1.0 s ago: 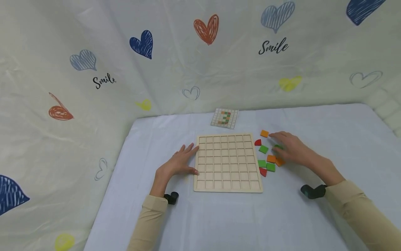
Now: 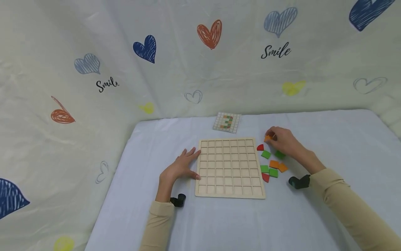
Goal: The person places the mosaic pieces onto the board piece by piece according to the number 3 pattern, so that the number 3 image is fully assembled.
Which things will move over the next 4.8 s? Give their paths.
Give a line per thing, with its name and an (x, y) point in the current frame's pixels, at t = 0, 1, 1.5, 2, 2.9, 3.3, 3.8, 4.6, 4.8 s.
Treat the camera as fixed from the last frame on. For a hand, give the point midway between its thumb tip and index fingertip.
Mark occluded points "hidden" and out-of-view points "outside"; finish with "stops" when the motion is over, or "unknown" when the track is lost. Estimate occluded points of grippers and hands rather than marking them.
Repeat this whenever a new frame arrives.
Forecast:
orange square tile: (268, 139) (258, 140) (250, 142) (241, 143) (223, 147) (219, 149) stops
right hand: (272, 139) (265, 140) (258, 141) (248, 144) (229, 148) (226, 149) (226, 151) (228, 151) (231, 150)

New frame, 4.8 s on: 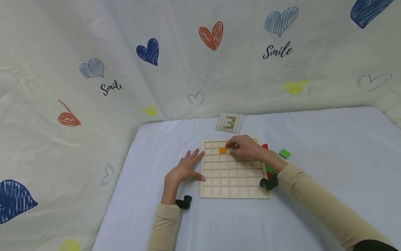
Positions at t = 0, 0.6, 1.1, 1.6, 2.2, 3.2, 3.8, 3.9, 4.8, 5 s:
green square tile: (270, 154) (270, 154) (270, 154) (270, 154) (270, 154) (269, 154) (269, 154) (269, 153) (253, 149) (249, 149)
right hand: (234, 150) (244, 149) (257, 149) (267, 150) (273, 155) (273, 157) (274, 153) (274, 152) (260, 148) (256, 149)

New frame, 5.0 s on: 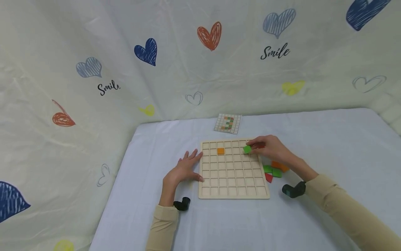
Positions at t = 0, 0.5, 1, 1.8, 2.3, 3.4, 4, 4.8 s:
green square tile: (247, 149) (240, 149) (235, 148) (229, 149) stops
right hand: (255, 149) (247, 149) (241, 149) (235, 150) (234, 151) (241, 149) (256, 148) (267, 149)

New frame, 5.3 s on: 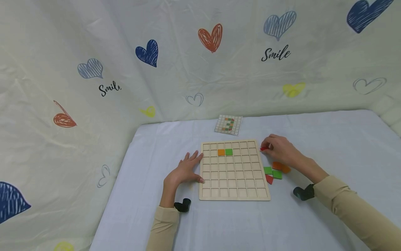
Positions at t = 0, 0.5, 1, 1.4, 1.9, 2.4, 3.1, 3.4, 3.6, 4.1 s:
red quarter-circle tile: (264, 149) (263, 147) (259, 147) (253, 148) (244, 148) (236, 151) stops
right hand: (269, 151) (269, 148) (265, 148) (259, 149) (250, 149) (242, 151) (241, 150) (242, 150) (243, 150) (256, 150)

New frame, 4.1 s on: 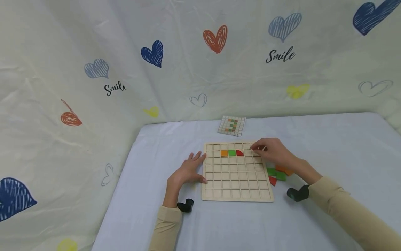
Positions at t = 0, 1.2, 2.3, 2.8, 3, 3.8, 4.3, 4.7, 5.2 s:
green square tile: hidden (287, 153) (287, 157) (280, 157) (276, 156) (264, 157) (256, 157) (251, 157) (246, 157)
right hand: (259, 152) (285, 156) (292, 156) (287, 156) (284, 156) (271, 157) (264, 157) (258, 157) (253, 158)

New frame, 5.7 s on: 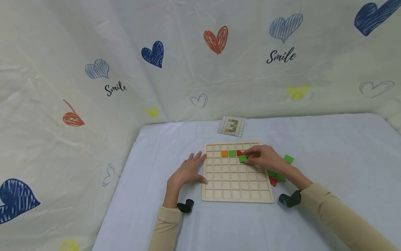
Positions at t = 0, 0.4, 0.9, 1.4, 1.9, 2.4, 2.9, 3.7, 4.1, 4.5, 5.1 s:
orange square tile: hidden hidden hidden hidden hidden hidden (281, 166) (278, 164) (270, 164) (259, 167) (245, 168)
right hand: (250, 159) (248, 160) (249, 160) (257, 159) (272, 163) (280, 168) (284, 168) (281, 166) (273, 166) (263, 167) (249, 170)

